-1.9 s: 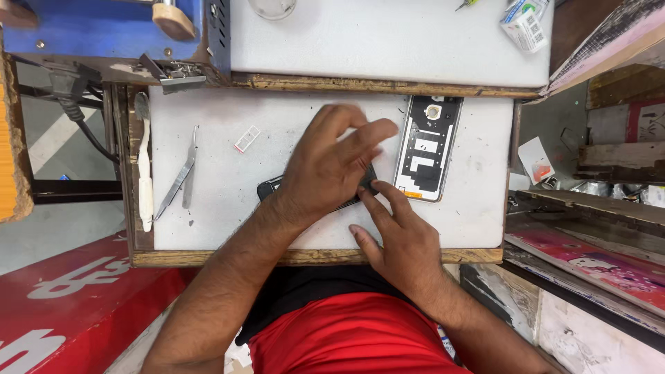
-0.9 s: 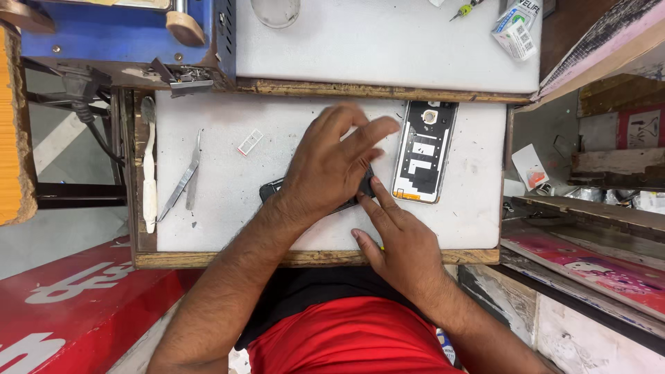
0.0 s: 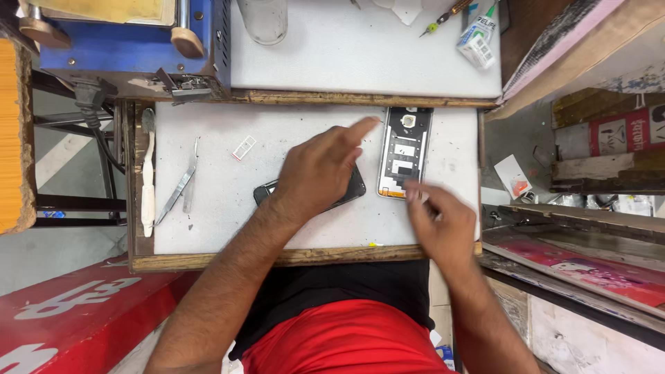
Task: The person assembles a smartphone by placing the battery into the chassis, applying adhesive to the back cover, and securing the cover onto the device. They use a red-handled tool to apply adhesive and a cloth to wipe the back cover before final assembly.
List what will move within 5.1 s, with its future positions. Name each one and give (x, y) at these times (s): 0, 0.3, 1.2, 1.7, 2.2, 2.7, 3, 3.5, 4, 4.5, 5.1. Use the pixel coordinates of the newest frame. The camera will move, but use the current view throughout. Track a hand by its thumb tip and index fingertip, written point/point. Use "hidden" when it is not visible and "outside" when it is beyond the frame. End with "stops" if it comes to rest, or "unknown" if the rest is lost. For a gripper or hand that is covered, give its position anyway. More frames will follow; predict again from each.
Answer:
red-handled screwdriver: hidden (290, 156) (293, 165) (342, 205) (338, 206) (332, 205) (338, 211) (332, 212) (331, 216) (331, 205) (352, 177)
left hand: (358, 152)/(370, 116) (299, 156)/(272, 127) (301, 169)/(271, 137) (350, 212)/(334, 178) (345, 211)/(325, 181) (345, 209)/(317, 178) (352, 214)/(328, 190) (345, 217)/(312, 189) (347, 220)/(312, 194) (354, 206)/(320, 185) (368, 185)/(355, 157)
right hand: (409, 195)/(408, 183) (408, 164)/(415, 151) (381, 186)/(385, 178) (351, 219)/(361, 207) (353, 216)/(364, 210) (351, 217)/(362, 210) (354, 218)/(362, 211) (358, 223)/(370, 216) (357, 227)/(371, 218) (360, 227)/(378, 207) (430, 208)/(409, 227)

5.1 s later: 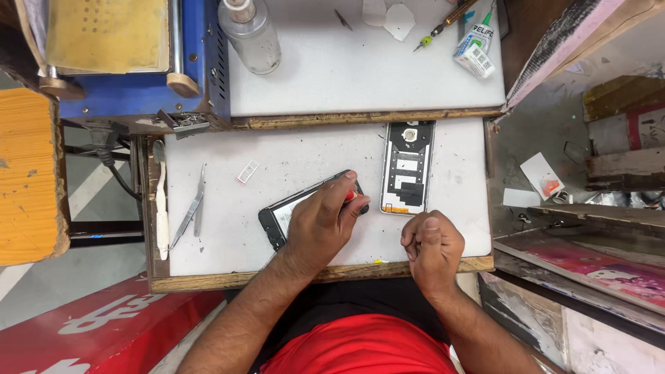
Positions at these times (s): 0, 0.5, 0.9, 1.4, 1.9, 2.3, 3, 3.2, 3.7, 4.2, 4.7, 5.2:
red-handled screwdriver: (350, 195) hidden hidden hidden hidden hidden hidden hidden hidden hidden (337, 191) (278, 201)
left hand: (368, 201)/(350, 177) (369, 210)/(399, 188) (371, 191)/(379, 165) (376, 193)/(389, 175) (371, 197)/(388, 176) (371, 197)/(391, 179) (378, 203)/(395, 179) (377, 202)/(397, 179) (375, 213)/(398, 189) (371, 207)/(395, 188) (350, 194)/(340, 185) (289, 203)/(261, 180)
right hand: (434, 220)/(415, 239) (428, 200)/(413, 207) outside outside (398, 49)/(410, 40) (392, 205)/(391, 202) (379, 228)/(378, 219) (387, 225)/(378, 215) (387, 227)/(380, 219) (415, 178)/(417, 164) (408, 168)/(416, 162) (407, 170)/(415, 161)

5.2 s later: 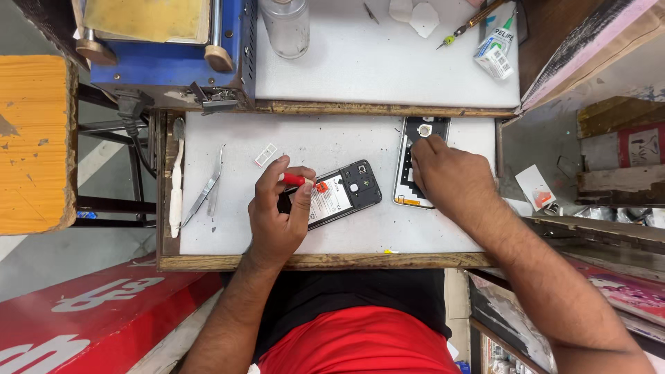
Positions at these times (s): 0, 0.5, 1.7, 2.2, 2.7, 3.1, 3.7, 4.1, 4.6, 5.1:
red-handled screwdriver: (299, 182) (298, 185) (349, 224) (349, 167) (364, 163) hidden hidden hidden hidden hidden
left hand: (308, 185)/(285, 159) (306, 191)/(279, 164) (359, 226)/(344, 211) (365, 173)/(350, 143) (377, 171)/(369, 140) (385, 180)/(411, 162) (385, 179)/(410, 154) (384, 174)/(416, 151) (382, 173)/(405, 152) (380, 174)/(402, 152)
right hand: (419, 165)/(428, 158) (401, 212)/(401, 209) (364, 232)/(371, 219) (362, 237)/(374, 242) (360, 239)/(383, 253) (362, 239)/(374, 246) (432, 163)/(435, 149) (430, 159)/(424, 144) (410, 162)/(415, 155) (428, 168)/(431, 167)

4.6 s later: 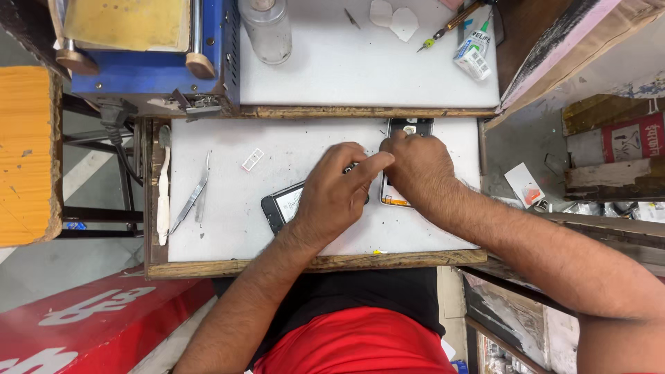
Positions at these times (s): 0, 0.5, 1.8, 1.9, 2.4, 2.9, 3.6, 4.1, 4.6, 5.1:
red-handled screwdriver: hidden hidden (304, 212) (296, 215) (248, 231) (305, 244) (318, 245) (325, 244) (314, 227) (309, 190)
left hand: (369, 175)/(389, 154) (367, 176)/(386, 153) (317, 235)/(307, 186) (306, 248)/(301, 193) (265, 229)/(263, 208) (330, 250)/(285, 225) (344, 249)/(309, 230) (352, 249)/(318, 226) (337, 226)/(306, 213) (332, 190)/(305, 171)
right hand: (397, 163)/(402, 155) (414, 168)/(417, 167) (366, 233)/(371, 226) (365, 234)/(371, 228) (365, 237)/(371, 230) (351, 246)/(353, 239) (349, 246)/(352, 238) (350, 246)/(355, 238) (363, 264)/(379, 261) outside

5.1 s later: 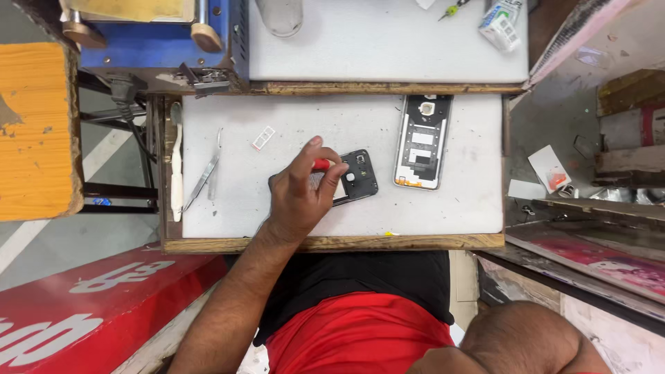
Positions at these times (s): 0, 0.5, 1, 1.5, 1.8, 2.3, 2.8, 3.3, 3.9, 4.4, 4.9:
left hand: (346, 165)/(319, 142) (351, 168)/(325, 141) (353, 169)/(335, 147) (353, 172)/(386, 149) (344, 177)/(374, 155) (348, 173)/(378, 143) (359, 165)/(378, 142) (356, 165)/(359, 151) (359, 164)/(357, 147) (354, 162)/(368, 138) (356, 175)/(371, 151)
right hand: (397, 366)/(416, 366) (368, 275)/(398, 289) (382, 227)/(408, 244) (422, 217)/(434, 235) (448, 200)/(430, 213) (425, 185)/(412, 190) (425, 113)/(431, 105) (427, 106)/(436, 103) (446, 113)/(454, 110) (384, 210)/(381, 206) (362, 226)/(370, 218)

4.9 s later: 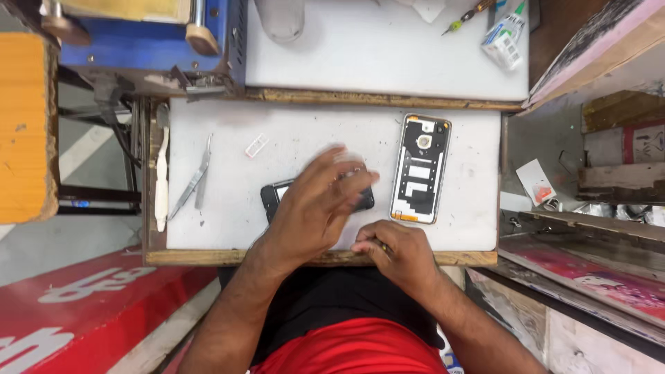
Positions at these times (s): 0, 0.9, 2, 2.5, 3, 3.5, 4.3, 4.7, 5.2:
red-handled screwdriver: hidden hidden (339, 236) (342, 237) (336, 206) (328, 205) hidden hidden hidden
left hand: (350, 202)/(368, 180) (344, 189)/(339, 174) (355, 233)/(333, 220) (363, 237)/(336, 229) (355, 210)/(334, 195) (357, 211)/(346, 195) (351, 213)/(378, 197) (357, 206)/(367, 182) (350, 204)/(369, 186)
right hand: (354, 248)/(363, 241) (359, 238)/(365, 231) (363, 237)/(368, 228) (364, 235)/(367, 226) (365, 234)/(375, 237) (360, 242)/(376, 250) (388, 226)/(379, 233) (410, 226)/(396, 221) (426, 220)/(416, 212)

